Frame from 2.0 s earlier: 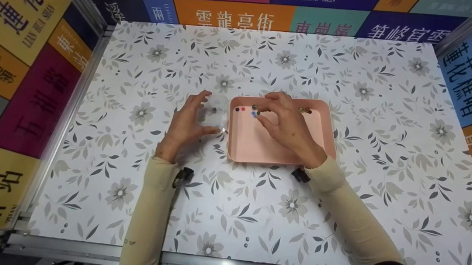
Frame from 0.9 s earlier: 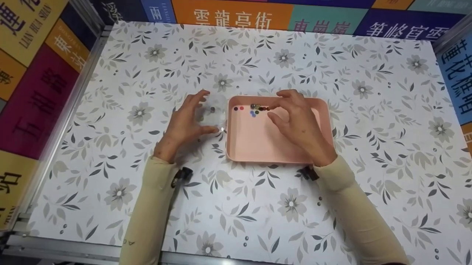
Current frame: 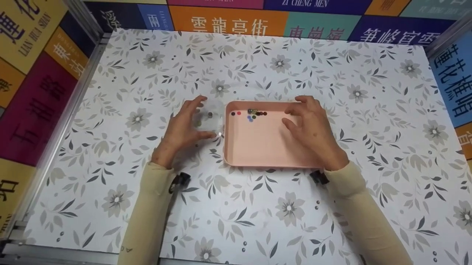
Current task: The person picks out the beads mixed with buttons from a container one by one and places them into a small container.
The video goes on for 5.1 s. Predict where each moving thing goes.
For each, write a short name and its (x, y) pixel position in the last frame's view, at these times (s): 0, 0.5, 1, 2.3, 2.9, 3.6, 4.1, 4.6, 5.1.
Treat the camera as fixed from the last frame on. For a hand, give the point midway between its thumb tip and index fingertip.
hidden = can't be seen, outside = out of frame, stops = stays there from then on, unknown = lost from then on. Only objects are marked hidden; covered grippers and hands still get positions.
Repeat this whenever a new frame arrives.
right hand: (289, 113) (300, 113) (307, 114) (307, 113) (309, 119) (309, 120) (309, 119) (310, 114) (309, 112)

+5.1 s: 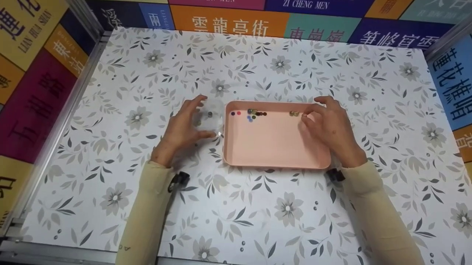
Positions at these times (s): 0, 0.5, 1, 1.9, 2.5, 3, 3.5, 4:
translucent olive-gold bead: (302, 118) (299, 116) (294, 116) (288, 116) (281, 117) (275, 117) (271, 118) (266, 119)
right hand: (309, 113) (305, 113) (299, 111) (291, 114) (284, 115) (279, 116) (275, 116) (271, 117)

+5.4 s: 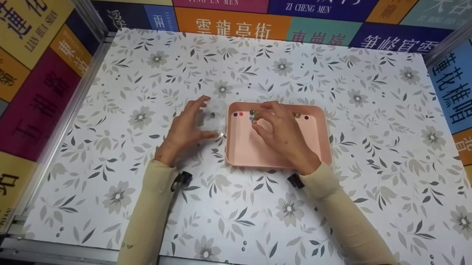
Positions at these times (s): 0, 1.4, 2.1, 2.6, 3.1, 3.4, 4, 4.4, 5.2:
translucent olive-gold bead: (254, 122) (246, 123) (241, 124) (239, 124) (237, 123) (236, 124) (230, 124) (228, 124) (224, 122)
right hand: (258, 119) (250, 120) (245, 121) (242, 122) (240, 122) (240, 122) (233, 122) (233, 121) (228, 119)

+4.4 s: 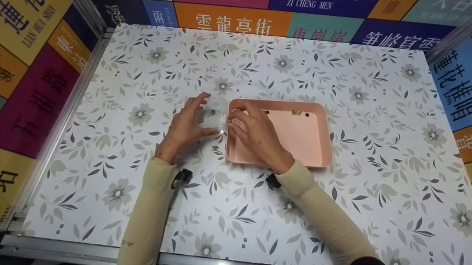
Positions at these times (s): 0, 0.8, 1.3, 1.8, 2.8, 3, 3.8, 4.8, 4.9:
translucent olive-gold bead: (229, 121) (224, 119) (219, 112) stops
right hand: (233, 118) (228, 116) (228, 117) (235, 118) (265, 118) (271, 118) (299, 112) (312, 113) (314, 113)

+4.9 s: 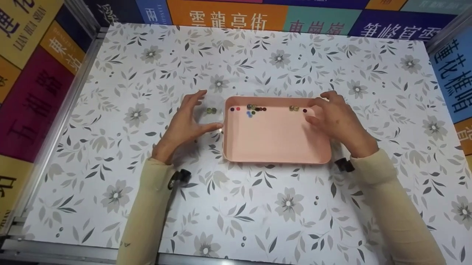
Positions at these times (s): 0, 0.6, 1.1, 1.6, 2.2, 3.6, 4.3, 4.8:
right hand: (311, 108) (304, 108) (302, 109) (304, 111) (305, 109) (299, 105) (295, 103) (293, 102)

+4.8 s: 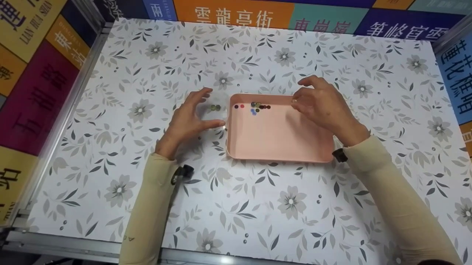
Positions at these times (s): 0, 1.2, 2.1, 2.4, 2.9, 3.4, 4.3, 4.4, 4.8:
translucent olive-gold bead: (294, 102) (279, 101) (271, 103) (269, 103) (266, 103) (262, 103) (253, 104) (253, 104) (250, 105)
right hand: (297, 100) (282, 100) (275, 101) (272, 102) (270, 102) (265, 103) (257, 104) (256, 104) (252, 105)

